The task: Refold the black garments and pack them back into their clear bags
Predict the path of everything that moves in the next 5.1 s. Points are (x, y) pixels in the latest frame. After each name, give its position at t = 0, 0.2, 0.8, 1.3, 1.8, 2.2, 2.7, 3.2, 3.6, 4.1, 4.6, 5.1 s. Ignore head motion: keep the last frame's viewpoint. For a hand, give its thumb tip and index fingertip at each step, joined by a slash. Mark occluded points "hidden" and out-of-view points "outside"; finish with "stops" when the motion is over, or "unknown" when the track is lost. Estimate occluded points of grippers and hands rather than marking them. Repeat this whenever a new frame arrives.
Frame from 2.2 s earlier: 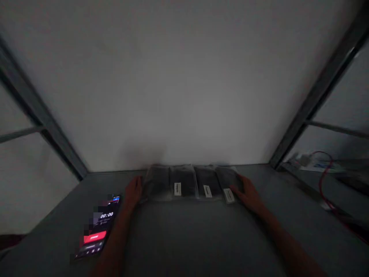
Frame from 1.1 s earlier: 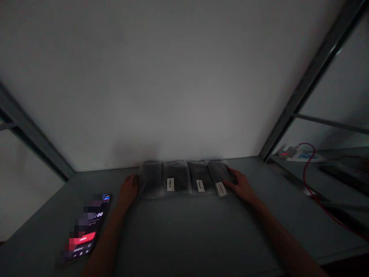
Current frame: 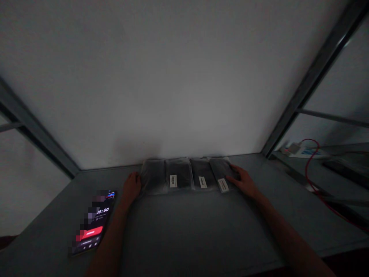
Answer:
clear plastic bag with label: (223, 174) (223, 174) (224, 173) (227, 175) (228, 177) (231, 170) (187, 221) (189, 217) (192, 245) (189, 238) (167, 215) (178, 232)
black garment: (223, 172) (222, 172) (223, 172) (227, 174) (228, 177) (231, 170) (187, 220) (188, 217) (189, 245) (186, 238) (166, 215) (177, 232)
left hand: (138, 176)/(140, 176) (137, 176)/(140, 176) (141, 174)/(142, 176) (140, 174)/(141, 177) (139, 173)/(141, 178) (139, 172)/(138, 170) (187, 189)/(183, 184) (184, 194)/(179, 189) (185, 196)/(182, 203) (177, 191)/(177, 199) (153, 179)/(153, 187) (171, 186)/(170, 194)
right hand: (227, 175)/(229, 165) (227, 175)/(229, 165) (227, 176)/(230, 165) (230, 173)/(240, 165) (232, 177)/(229, 174) (234, 173)/(232, 169) (195, 205)/(191, 199) (195, 183)/(196, 190) (186, 197)/(186, 203) (186, 197)/(189, 205) (194, 222)/(202, 228) (186, 212)/(181, 211)

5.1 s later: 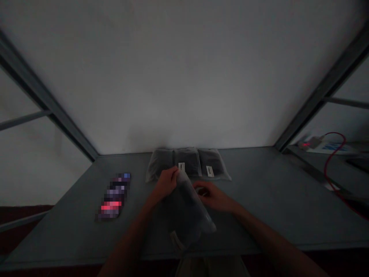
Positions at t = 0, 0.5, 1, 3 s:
clear plastic bag with label: (185, 211) (193, 213) (199, 188) (157, 184)
black garment: (183, 211) (192, 214) (199, 188) hidden
left hand: (179, 172)/(178, 179) (186, 173)/(187, 179) (184, 168)/(184, 179) (153, 167)/(144, 167)
right hand: (192, 195)/(188, 194) (190, 207)/(191, 207) (201, 179)/(200, 176) unknown

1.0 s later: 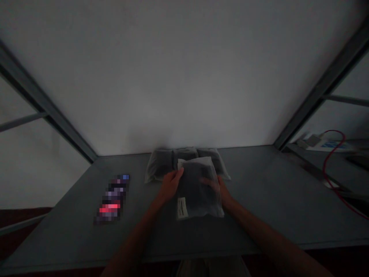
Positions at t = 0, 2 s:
clear plastic bag with label: (199, 189) (156, 185)
left hand: (183, 169)/(183, 179) (152, 168)/(143, 168)

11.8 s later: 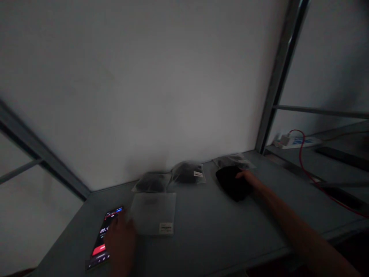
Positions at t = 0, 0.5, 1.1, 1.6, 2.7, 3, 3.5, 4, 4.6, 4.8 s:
black garment: (234, 182) (214, 212) (213, 210) (212, 210) (227, 211) (238, 228) (235, 229) (232, 230) (239, 233) (239, 234)
left hand: (129, 215)/(127, 211) (212, 213)/(207, 204) (194, 210)/(190, 202) (202, 217)/(206, 207) (199, 206)/(204, 199) (225, 217)/(229, 210) (228, 239)/(226, 220) (220, 215)/(213, 205) (197, 215)/(205, 195) (208, 206)/(217, 195)
right hand: (236, 177)/(231, 171) (216, 197)/(212, 200) (226, 200)/(221, 193) (220, 216)/(217, 193) (252, 210)/(240, 200) (255, 237)/(254, 233) (253, 242)/(248, 242) (239, 229)/(232, 214) (271, 211)/(255, 189) (243, 213)/(226, 197)

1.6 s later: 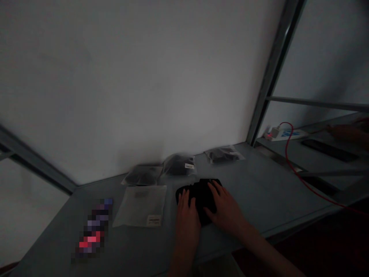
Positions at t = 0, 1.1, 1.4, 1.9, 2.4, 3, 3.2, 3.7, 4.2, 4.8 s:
black garment: (201, 200) (215, 201) (224, 216) (221, 217) (219, 218) (225, 221) (225, 222) (224, 221) (222, 216) (223, 217)
left hand: (191, 207)/(195, 197) (188, 197)/(194, 190) (213, 207)/(217, 200) (214, 227)/(214, 210) (208, 205)/(202, 196) (187, 206)/(195, 187) (197, 197)/(206, 187) (195, 192)/(197, 182) (192, 180)/(193, 176) (192, 180)/(193, 176)
right hand: (209, 206)/(207, 184) (239, 199)/(228, 190) (240, 223)/(239, 220) (237, 229)/(233, 229) (226, 217)/(219, 204) (256, 199)/(242, 180) (230, 202)/(215, 188) (215, 186)/(213, 177) (215, 169)/(214, 165) (220, 179)/(207, 177)

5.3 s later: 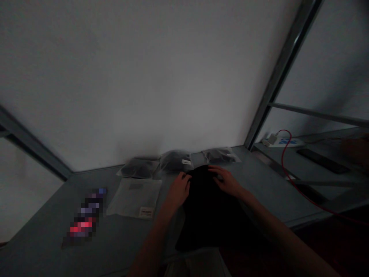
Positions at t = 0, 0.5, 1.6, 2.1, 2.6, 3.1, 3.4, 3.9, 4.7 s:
black garment: (213, 213) (214, 213) (210, 208) (211, 211) (212, 221) (212, 215) stops
left hand: (189, 183)/(193, 179) (183, 227)/(183, 212) (204, 248)/(213, 234) (193, 187)/(186, 189) (202, 192)/(203, 186) (198, 184)/(201, 183) (198, 186)/(195, 173) (204, 188)/(195, 168) (192, 173)/(193, 175)
right hand: (216, 179)/(208, 171) (260, 222)/(250, 208) (234, 250)/(222, 227) (224, 189)/(224, 184) (212, 196)/(207, 186) (213, 181)/(210, 181) (212, 175)/(211, 164) (210, 177)/(208, 172) (211, 177)/(208, 176)

